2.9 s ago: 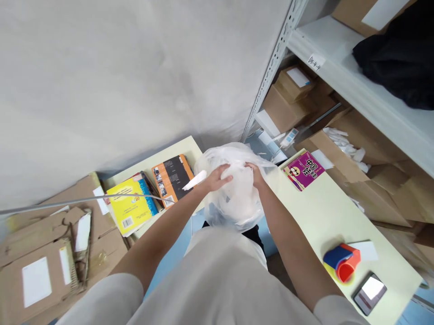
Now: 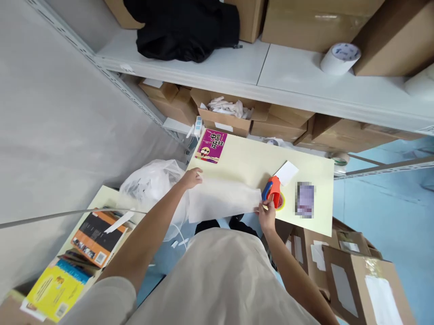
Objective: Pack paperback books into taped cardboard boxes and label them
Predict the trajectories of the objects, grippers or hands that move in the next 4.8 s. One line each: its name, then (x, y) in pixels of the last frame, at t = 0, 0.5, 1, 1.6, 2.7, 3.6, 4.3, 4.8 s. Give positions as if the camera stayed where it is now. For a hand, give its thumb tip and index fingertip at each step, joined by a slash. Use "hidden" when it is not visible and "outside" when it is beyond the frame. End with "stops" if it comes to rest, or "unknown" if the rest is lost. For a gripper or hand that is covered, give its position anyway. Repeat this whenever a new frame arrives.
white foam wrapping sheet: (224, 199) (231, 180) (228, 176) (214, 169) (214, 169) (216, 173) (227, 170) (225, 173)
purple paperback book: (211, 146) (211, 146) (211, 146) (212, 145) (240, 184) (242, 185) (240, 175) (226, 176)
left hand: (201, 183)/(203, 174) (213, 172)/(211, 163) (214, 193)/(216, 176) (202, 155)/(202, 152) (226, 192)/(229, 181) (227, 196)/(230, 183) (240, 186)/(241, 182) (213, 183)/(215, 179)
right hand: (259, 204)/(263, 206) (249, 206)/(250, 199) (249, 191)/(248, 183) (219, 156)/(220, 153) (250, 197)/(252, 193) (246, 194)/(248, 193) (235, 194)/(238, 185) (215, 189)/(216, 183)

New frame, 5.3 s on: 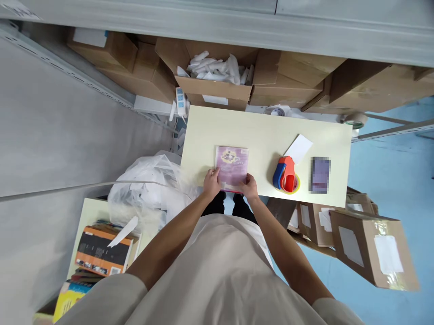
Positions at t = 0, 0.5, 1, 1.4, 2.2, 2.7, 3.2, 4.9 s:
white foam wrapping sheet: (232, 168) (224, 156) (219, 159) (218, 152) (207, 122) stops
purple paperback book: (232, 168) (225, 156) (220, 159) (219, 153) (208, 123) stops
left hand: (217, 180)/(220, 169) (221, 163)/(223, 157) (209, 167)/(204, 157) (208, 173)/(203, 159) (202, 146)/(191, 134) (200, 209)/(196, 198) outside unknown
right hand: (240, 183)/(243, 176) (222, 174)/(227, 166) (227, 176)/(231, 164) (227, 172)/(233, 159) (224, 150)/(231, 136) (233, 200)/(230, 187) (169, 279)/(161, 276) outside

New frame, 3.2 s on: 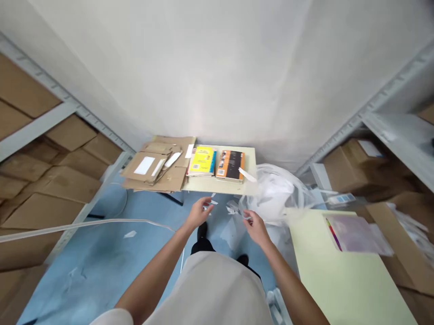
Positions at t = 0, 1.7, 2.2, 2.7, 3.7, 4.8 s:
brown cardboard box with white labels: (173, 162) (171, 156) (182, 151) (196, 159) (286, 231) (424, 294)
right hand: (245, 220)/(243, 213) (167, 162)/(172, 157) (177, 158)/(188, 155) (193, 179)/(204, 174) outside outside

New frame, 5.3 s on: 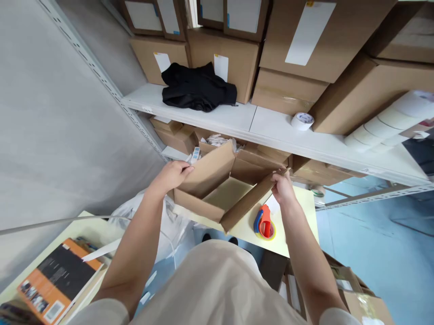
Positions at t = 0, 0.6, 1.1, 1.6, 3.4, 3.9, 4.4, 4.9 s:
brown cardboard box with white labels: (229, 188) (227, 195) (220, 195) (223, 197) (217, 209) (224, 206) stops
left hand: (194, 169)/(191, 178) (197, 170)/(193, 177) (204, 177)/(199, 179) (196, 205)/(190, 188) (183, 195)/(188, 188) (201, 205)/(203, 178) (206, 197)/(197, 176) (209, 198)/(206, 179)
right hand: (270, 178)/(277, 170) (272, 183)/(278, 177) (255, 188)/(262, 181) unknown

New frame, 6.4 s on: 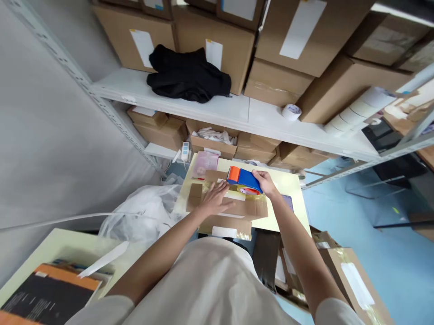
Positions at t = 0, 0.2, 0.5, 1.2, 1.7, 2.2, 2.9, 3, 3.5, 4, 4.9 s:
brown cardboard box with white labels: (227, 206) (226, 208) (226, 208) (230, 204) (230, 204) (237, 199) (237, 196) (238, 196) (239, 195) (240, 194) (244, 197)
blue and orange tape dispenser: hidden (247, 182) (243, 184) (247, 187) (250, 186) (281, 193) (285, 199) (298, 203) (286, 195) (277, 211) (278, 216)
left hand: (236, 204)/(233, 187) (225, 176)/(228, 178) (228, 178)/(226, 182) (203, 185)/(204, 187) (221, 204)/(214, 178) (225, 211)/(218, 179) (269, 224)/(257, 190) (269, 224)/(260, 193) (269, 222)/(266, 195) (264, 212)/(262, 191) (206, 170)/(211, 170)

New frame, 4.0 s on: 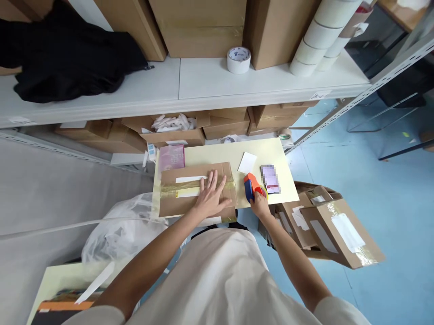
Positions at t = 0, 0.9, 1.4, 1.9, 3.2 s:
brown cardboard box with white labels: (197, 190) (190, 199) (193, 188) (191, 187) (202, 192)
blue and orange tape dispenser: (254, 188) (240, 203) stops
left hand: (230, 200)/(225, 176) (135, 183)/(155, 174) (159, 185)/(162, 175) (154, 204)/(157, 198) (185, 221)/(167, 186)
right hand: (253, 200)/(251, 196) (230, 170)/(233, 162) (227, 173)/(234, 161) (233, 184)/(239, 174) (242, 189)/(239, 182)

